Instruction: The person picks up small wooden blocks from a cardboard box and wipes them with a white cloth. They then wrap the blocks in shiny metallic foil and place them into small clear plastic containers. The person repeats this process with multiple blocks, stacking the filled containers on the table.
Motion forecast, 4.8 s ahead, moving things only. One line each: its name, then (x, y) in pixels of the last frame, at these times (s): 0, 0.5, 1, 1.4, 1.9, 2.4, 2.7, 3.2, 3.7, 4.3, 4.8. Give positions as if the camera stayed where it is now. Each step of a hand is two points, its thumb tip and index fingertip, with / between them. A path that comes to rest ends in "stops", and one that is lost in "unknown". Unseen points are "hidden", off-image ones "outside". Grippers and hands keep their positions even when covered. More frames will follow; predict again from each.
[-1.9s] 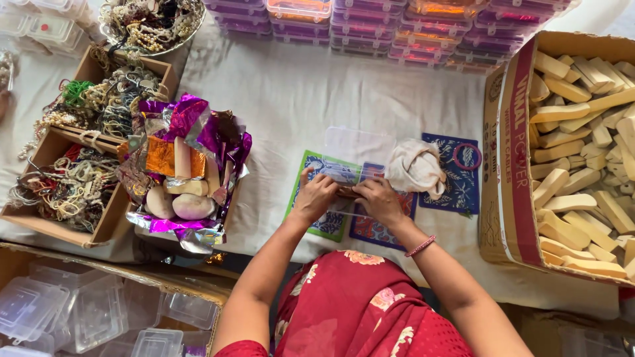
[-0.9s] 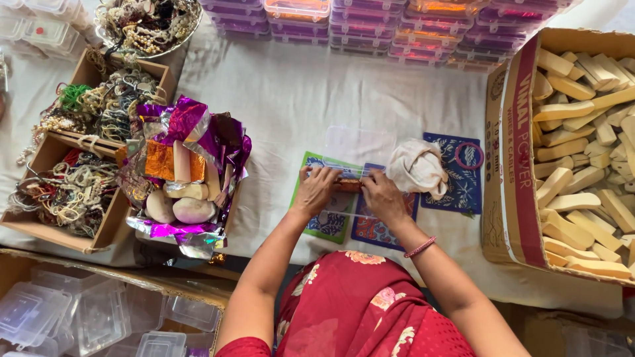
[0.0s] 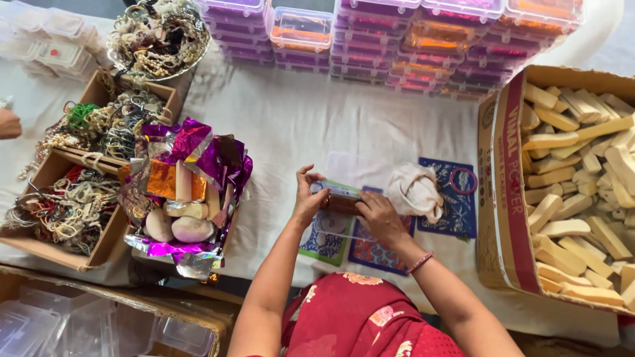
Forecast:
clear plastic container with hinged lid: (349, 196) (360, 146) (369, 104) stops
copper-orange foil piece: (342, 203) (354, 156) (367, 115) (373, 117) stops
red patterned mat with blue border: (381, 234) (381, 234) (381, 234) (375, 186) (383, 214) stops
small wooden block: hidden hidden hidden hidden hidden hidden hidden hidden hidden (517, 224) (511, 190)
left hand: (328, 189)/(314, 168) (331, 190)/(322, 173) (343, 203)/(334, 181) (334, 207)/(338, 186) (336, 203)/(338, 192) (343, 206)/(334, 186) (341, 210)/(331, 193) (335, 214)/(325, 196) (335, 214)/(325, 196) (336, 214)/(325, 196) (353, 214)/(341, 201)
right hand: (359, 217)/(359, 203) (371, 167)/(367, 153) (380, 122)/(375, 117) (352, 220)/(354, 193) (380, 257)/(376, 247) (529, 179)/(531, 174) (575, 218)/(558, 206) (537, 239)/(547, 212) (575, 210)/(589, 202) (543, 242)/(532, 220) (513, 192)/(504, 178)

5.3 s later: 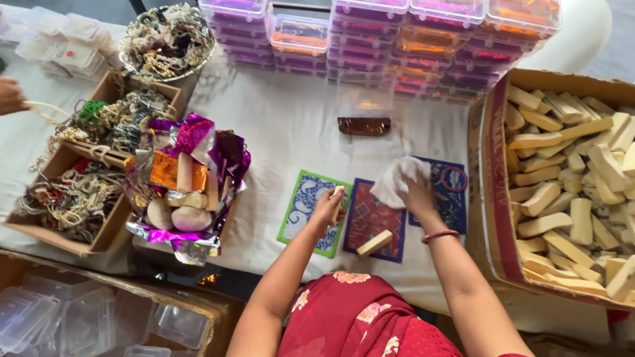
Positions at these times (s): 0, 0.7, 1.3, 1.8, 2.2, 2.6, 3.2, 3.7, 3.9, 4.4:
clear plastic container with hinged lid: (364, 114) (364, 114) (362, 98) (361, 101) (362, 104) (363, 103) (363, 101) stops
copper-orange foil piece: (364, 126) (364, 126) (363, 110) (362, 114) (364, 117) (364, 115) (364, 113) stops
white cloth: (399, 180) (378, 190) (377, 181) stops
left hand: (341, 190)/(342, 191) (348, 192)/(346, 184) (352, 114)/(356, 107) (346, 121)/(353, 112) (355, 121)/(354, 118) (355, 121)/(356, 115) (352, 118)/(356, 114) (350, 115)/(357, 112) (350, 115)/(354, 112) (351, 116)/(352, 116)
right hand: (397, 191)/(401, 172) (372, 190)/(375, 178) (370, 119)/(372, 106) (372, 125)/(369, 111) (371, 129)/(370, 117) (372, 116)/(371, 113) (373, 112)/(372, 110) (378, 119)/(373, 117) (370, 129)/(370, 114) (373, 122)/(373, 112)

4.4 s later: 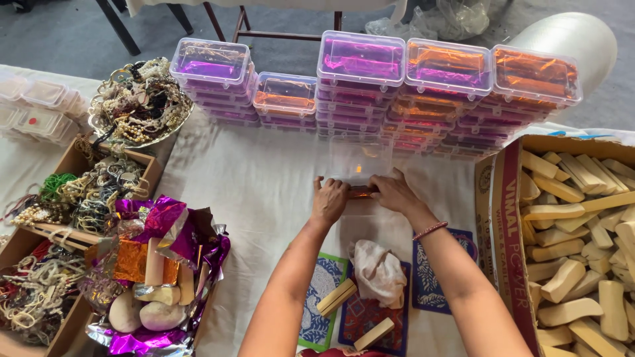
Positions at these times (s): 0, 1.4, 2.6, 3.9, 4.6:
clear plastic container with hinged lid: (358, 178) (359, 176) (352, 223) stops
copper-orange foil piece: (359, 190) (358, 188) (352, 238) stops
white cloth: (379, 273) (379, 273) (366, 285) (333, 279) (368, 264)
small wooden block: (336, 297) (336, 297) (349, 286) hidden (346, 293)
left hand: (347, 191)/(348, 189) (347, 193)/(342, 179) (355, 304)/(352, 275) (334, 271)/(342, 258) (350, 280)/(354, 266)
right hand: (372, 196)/(372, 185) (372, 194)/(372, 183) (382, 281)/(377, 268) (326, 293)/(329, 272) (363, 262)/(362, 255)

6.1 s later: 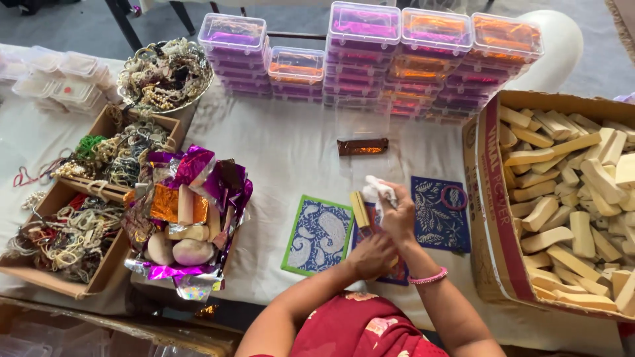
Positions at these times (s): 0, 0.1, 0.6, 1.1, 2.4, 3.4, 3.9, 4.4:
white cloth: (378, 192) (371, 195) (363, 189) (363, 173) (366, 209) (351, 227) (339, 195) (340, 235)
small wooden block: hidden hidden hidden (362, 216) (360, 196) (329, 204) (325, 207) (321, 210)
left hand: (391, 265)/(395, 246) (391, 268)/(396, 251) (355, 194)/(366, 193) (366, 181)/(374, 194) (362, 201)/(353, 193) (321, 187)/(321, 182) (332, 198)/(344, 192) (315, 192)/(313, 189)
right hand: (380, 193)/(380, 184) (373, 197)/(373, 187) (369, 187)/(373, 173) (375, 171)/(375, 162) (364, 201)/(360, 192) (343, 215)/(338, 213) (344, 203)/(342, 184) (348, 233)/(337, 226)

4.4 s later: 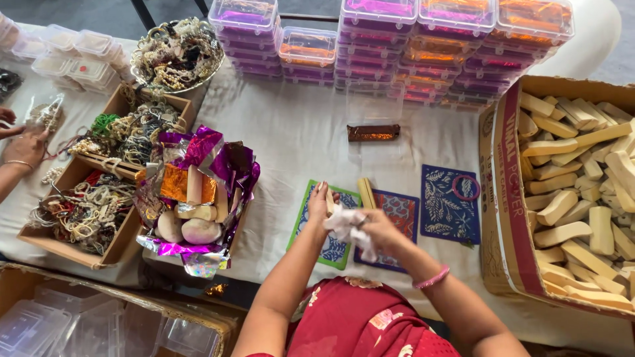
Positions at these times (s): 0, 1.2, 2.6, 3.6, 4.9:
white cloth: (348, 227) (368, 175) (361, 214) (360, 197) (337, 236)
small wooden block: (366, 194) hidden (351, 216) (353, 217) (337, 199)
small wooden block: (329, 201) (366, 211) hidden (361, 220) (344, 200)
left hand: (325, 183)/(322, 180) (364, 186)/(376, 186) (350, 195)/(361, 198) (349, 190)/(366, 190) (336, 188)/(345, 183)
right hand: (356, 225)/(345, 218) (368, 174)/(365, 173) (353, 207)/(354, 197) (366, 206)/(361, 189) (342, 232)/(329, 222)

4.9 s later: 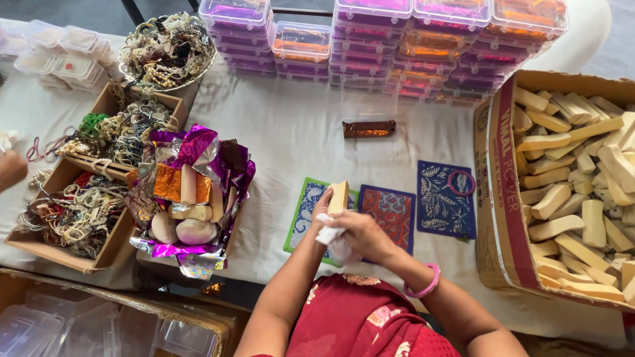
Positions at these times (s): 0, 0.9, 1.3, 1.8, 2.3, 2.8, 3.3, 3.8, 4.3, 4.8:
white cloth: (334, 236) (352, 188) (359, 196) (381, 193) (370, 199) (354, 204) (349, 204) (358, 209) (356, 206) (388, 208)
small wooden block: (333, 199) hidden hidden (365, 200) (357, 179) (342, 188) (348, 186) (365, 189) (365, 189) (372, 203)
small wooden block: (340, 199) hidden hidden (370, 204) (362, 179) (346, 187) (354, 185) (371, 189) (372, 189) (377, 206)
left hand: (331, 188)/(340, 182) (343, 186)/(362, 184) (349, 193)/(364, 186) (366, 189)/(367, 184) (337, 181)/(355, 187) (327, 180)/(345, 172) (340, 181)/(361, 186) (356, 185)/(373, 191) (357, 186)/(367, 189) (382, 211)/(380, 192)
right hand: (339, 233)/(326, 222) (340, 198)/(344, 185) (353, 206)/(349, 196) (394, 176)/(372, 179) (356, 208)/(360, 195) (343, 216)/(346, 201) (344, 217)/(345, 197) (352, 218)/(352, 207) (344, 225)/(344, 207) (385, 181)/(378, 181)

